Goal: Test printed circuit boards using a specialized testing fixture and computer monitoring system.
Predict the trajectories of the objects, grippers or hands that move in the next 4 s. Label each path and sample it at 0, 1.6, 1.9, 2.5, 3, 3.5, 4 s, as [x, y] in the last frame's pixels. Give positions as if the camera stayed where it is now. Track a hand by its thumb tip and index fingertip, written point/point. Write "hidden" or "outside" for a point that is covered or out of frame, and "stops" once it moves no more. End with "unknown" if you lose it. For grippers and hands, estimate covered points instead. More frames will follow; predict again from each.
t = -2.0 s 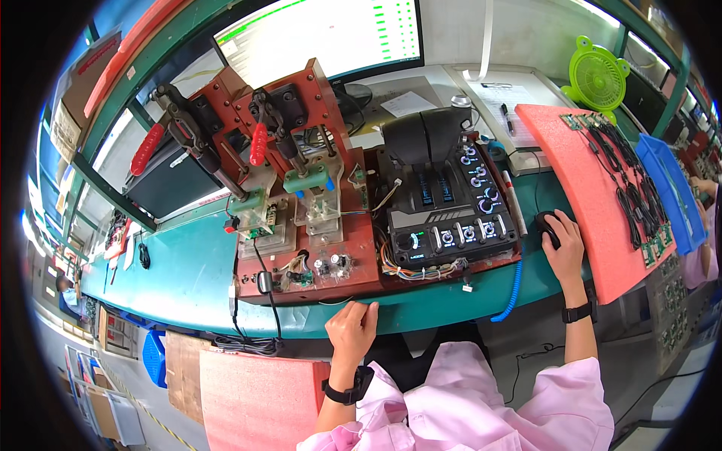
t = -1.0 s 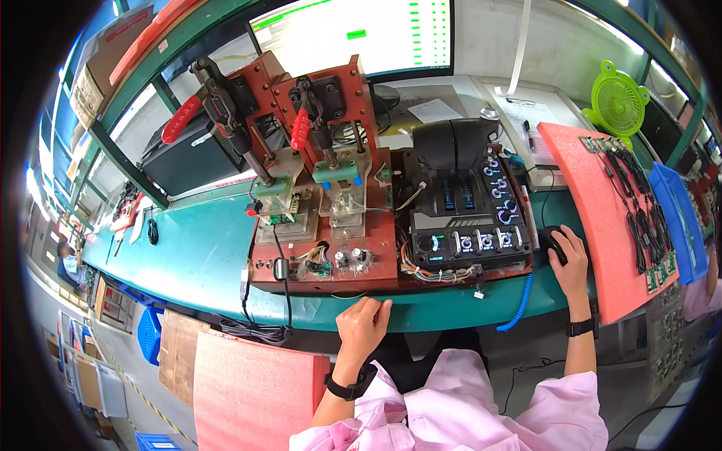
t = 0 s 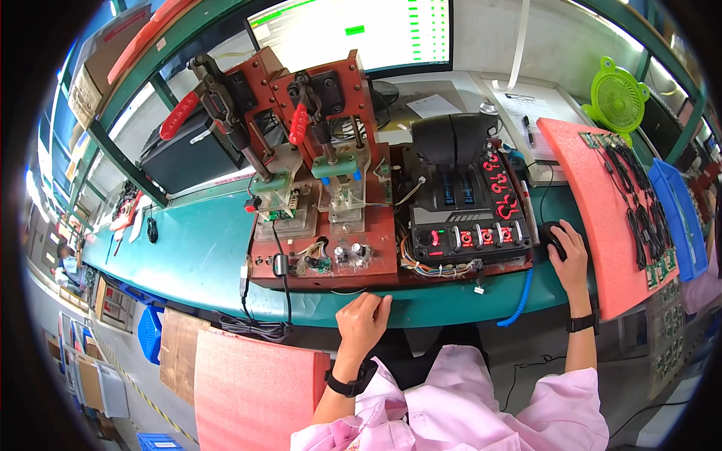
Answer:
toggle clamp lever with red handle: [178, 116] [178, 116] [178, 116] [178, 116] [178, 116] [176, 73] [195, 48]
right hand: [554, 248]/[556, 229] [556, 243]/[559, 226] [557, 242]/[559, 226] [563, 257]/[561, 248] [310, 342]/[302, 322] [337, 320]/[328, 313] [334, 324]/[321, 310]

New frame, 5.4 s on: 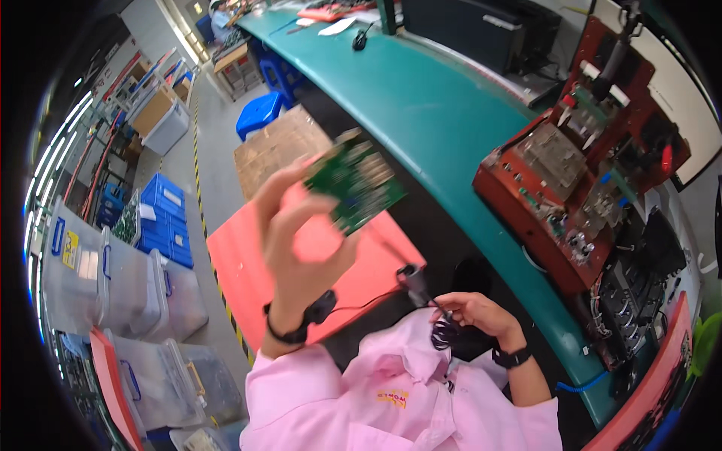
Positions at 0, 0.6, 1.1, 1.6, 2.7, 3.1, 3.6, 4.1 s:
green circuit board with black cable: [354, 183] [240, 339] [245, 333] [234, 315] [348, 320] hidden hidden hidden
left hand: [348, 220]/[328, 197] [259, 343]/[248, 346] [265, 340]/[253, 345] [252, 328]/[239, 332] [335, 227]/[334, 219] [378, 232]/[373, 226] [543, 325]/[542, 320] [552, 339]/[548, 337]
right hand: [462, 307]/[438, 292] [367, 277]/[358, 266] [366, 273]/[360, 264] [360, 263]/[347, 249] [515, 358]/[522, 338] [634, 434]/[638, 434] [668, 379]/[667, 381] [674, 365]/[672, 374]

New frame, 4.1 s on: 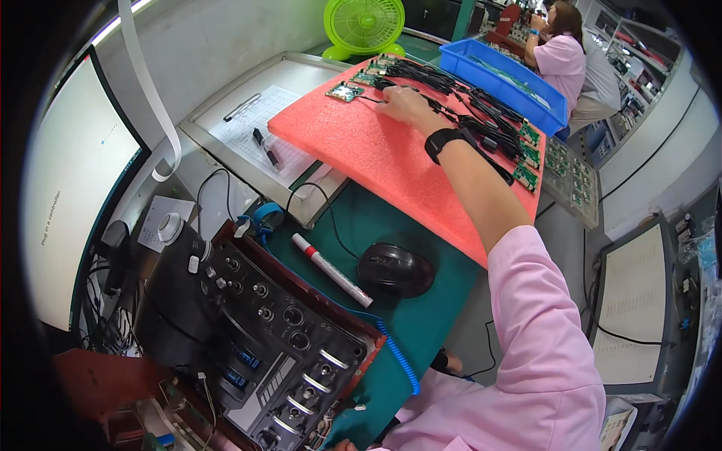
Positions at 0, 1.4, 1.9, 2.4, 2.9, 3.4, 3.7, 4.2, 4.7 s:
green circuit board with black cable: [344, 92] hidden hidden outside outside outside outside outside outside
right hand: [375, 105]/[389, 101] outside outside outside outside outside outside outside outside

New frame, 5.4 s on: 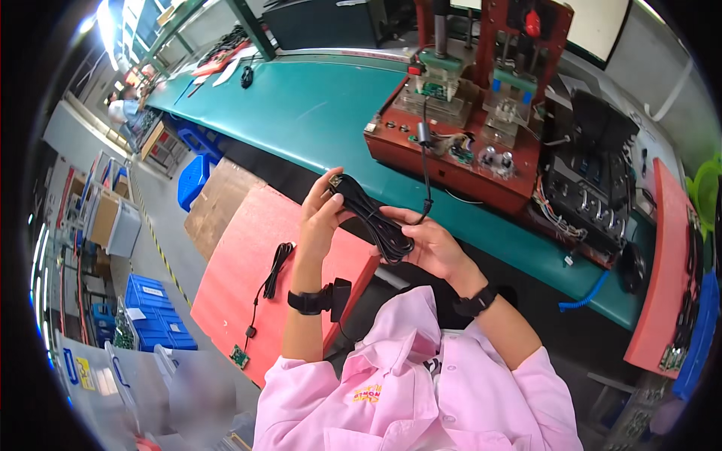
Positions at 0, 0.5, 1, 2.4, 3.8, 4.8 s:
left hand: [337, 195]/[334, 168] [351, 187]/[350, 156] [358, 161]/[350, 152] [387, 121]/[383, 115] [375, 125]/[374, 118] [367, 138]/[375, 120]
right hand: [404, 229]/[381, 210] [381, 221]/[368, 209] [402, 199]/[402, 188] [401, 119]/[403, 119] [385, 120]/[390, 120] [383, 132]/[389, 128]

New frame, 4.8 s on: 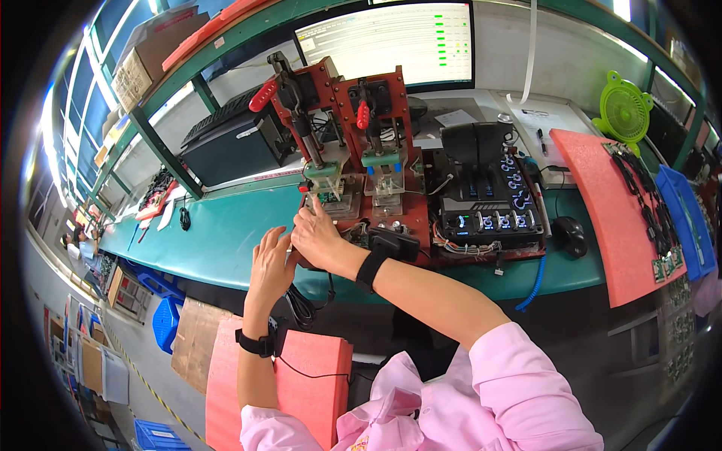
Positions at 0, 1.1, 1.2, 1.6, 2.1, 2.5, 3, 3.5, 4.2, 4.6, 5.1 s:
left hand: [292, 254]/[292, 237] [302, 237]/[300, 233] [300, 237]/[297, 234] [295, 237]/[290, 238] [293, 239]/[292, 237] [292, 240]/[295, 236] [295, 238]/[293, 237] [295, 251]/[301, 240] [303, 264]/[301, 238] [316, 250]/[329, 226] [311, 263]/[328, 241]
right hand: [303, 244]/[307, 238] [311, 261]/[313, 251] [310, 261]/[312, 251] [305, 261]/[306, 250] [304, 268]/[306, 255] [303, 266]/[304, 253] [307, 265]/[308, 253] [305, 260]/[306, 250] [326, 270]/[330, 254] [321, 295]/[318, 263] [346, 286]/[344, 246]

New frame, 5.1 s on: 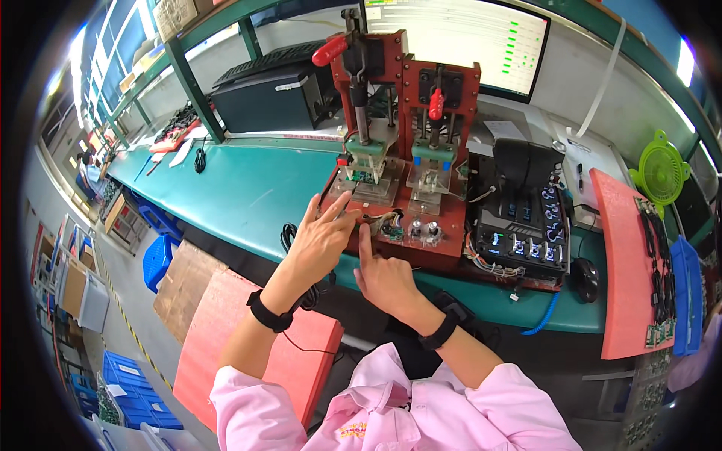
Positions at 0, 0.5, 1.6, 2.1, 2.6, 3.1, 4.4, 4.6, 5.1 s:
left hand: [330, 241]/[353, 222] [387, 239]/[389, 223] [388, 231]/[385, 218] [382, 233]/[375, 211] [375, 246]/[363, 211] [379, 251]/[362, 207] [417, 259]/[418, 220] [421, 266]/[419, 224] [436, 267]/[432, 221]
right hand: [360, 273]/[369, 231] [392, 303]/[397, 291] [402, 304]/[404, 304] [399, 293]/[401, 285] [392, 268]/[403, 226] [391, 278]/[401, 229] [408, 317]/[407, 294] stops

